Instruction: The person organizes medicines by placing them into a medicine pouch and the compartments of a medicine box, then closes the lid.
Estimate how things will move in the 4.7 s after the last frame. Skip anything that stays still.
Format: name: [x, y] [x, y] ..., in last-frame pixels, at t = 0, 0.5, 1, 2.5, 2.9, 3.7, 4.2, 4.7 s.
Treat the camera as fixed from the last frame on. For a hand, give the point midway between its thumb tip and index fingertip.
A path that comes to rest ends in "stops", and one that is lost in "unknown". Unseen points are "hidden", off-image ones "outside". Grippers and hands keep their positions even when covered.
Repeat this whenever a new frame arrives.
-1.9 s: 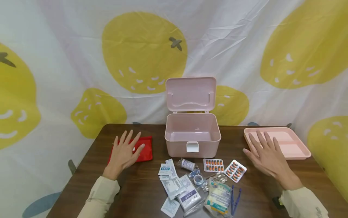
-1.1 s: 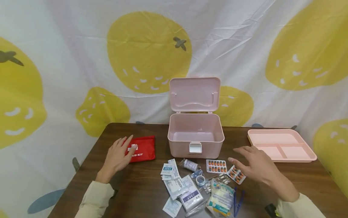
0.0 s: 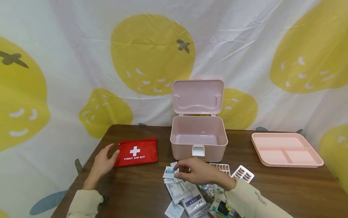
red first aid pouch: [136, 152] [136, 152] [136, 152] [134, 159] [133, 161] [138, 164] [143, 165] [146, 169]
left hand: [121, 145] [117, 147] [116, 148] [121, 154] [121, 155] [125, 156] [127, 154] [130, 157]
right hand: [176, 171] [163, 160] [158, 154] [157, 152] [157, 154] [164, 158] [169, 161] [172, 162]

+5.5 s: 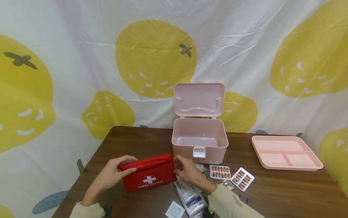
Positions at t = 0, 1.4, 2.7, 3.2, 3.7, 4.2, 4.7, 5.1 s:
left hand: [141, 162] [147, 172] [147, 171] stops
right hand: [176, 165] [156, 182] [171, 176] [183, 170] [195, 174] [193, 182] [193, 183] [196, 179]

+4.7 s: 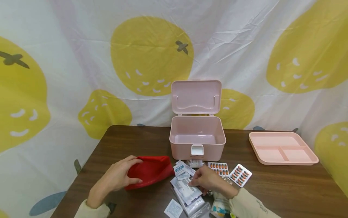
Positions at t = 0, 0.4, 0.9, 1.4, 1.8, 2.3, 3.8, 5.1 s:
red first aid pouch: [148, 172] [149, 172] [150, 171] [149, 169] [147, 169] [147, 169] [147, 167] [147, 165]
large white dressing sachet: [186, 187] [189, 185] [195, 184] [201, 183] [195, 170] [175, 153] [146, 160] [146, 166]
left hand: [146, 168] [146, 168] [148, 167] [147, 165] [145, 164] [145, 164] [149, 158] [148, 159]
right hand: [192, 180] [194, 176] [197, 172] [202, 172] [198, 160] [181, 148] [155, 154] [154, 158]

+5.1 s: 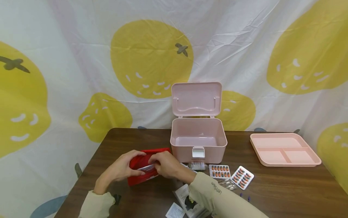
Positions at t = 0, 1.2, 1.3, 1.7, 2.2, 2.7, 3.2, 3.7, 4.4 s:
red first aid pouch: [148, 168] [151, 166] [151, 166] [151, 166] [151, 166] [151, 165] [152, 166] [153, 165] [156, 165]
blue and white alcohol pad packet: [181, 172] [181, 172] [181, 172] [181, 172] [183, 172] [186, 179] [188, 179] [189, 179] [191, 175]
right hand: [155, 161] [186, 167] [186, 166] [186, 165] [186, 169] [190, 174] [192, 175] [193, 173] [194, 169]

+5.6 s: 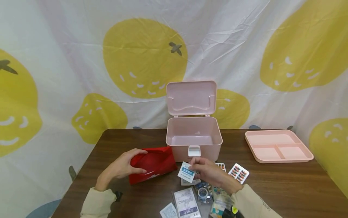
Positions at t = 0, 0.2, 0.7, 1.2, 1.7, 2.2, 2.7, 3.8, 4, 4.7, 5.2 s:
blue and white alcohol pad packet: [186, 172] [184, 172] [174, 168] [166, 161] [155, 155] [153, 162] [152, 166] hidden hidden hidden hidden
right hand: [191, 165] [188, 165] [179, 160] [167, 152] [160, 149] [156, 156] [158, 160] [158, 162] [159, 160] [180, 160] [204, 162]

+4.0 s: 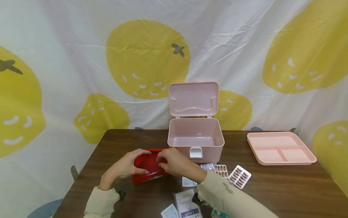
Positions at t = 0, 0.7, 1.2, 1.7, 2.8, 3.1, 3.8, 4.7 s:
wrapped bandage roll: [207, 167] [207, 167] [207, 167] [207, 167] [206, 169] [207, 169] [191, 172] [165, 161]
right hand: [161, 160] [182, 161] [206, 164] [219, 162] [210, 164] [212, 163] [197, 165] [171, 158]

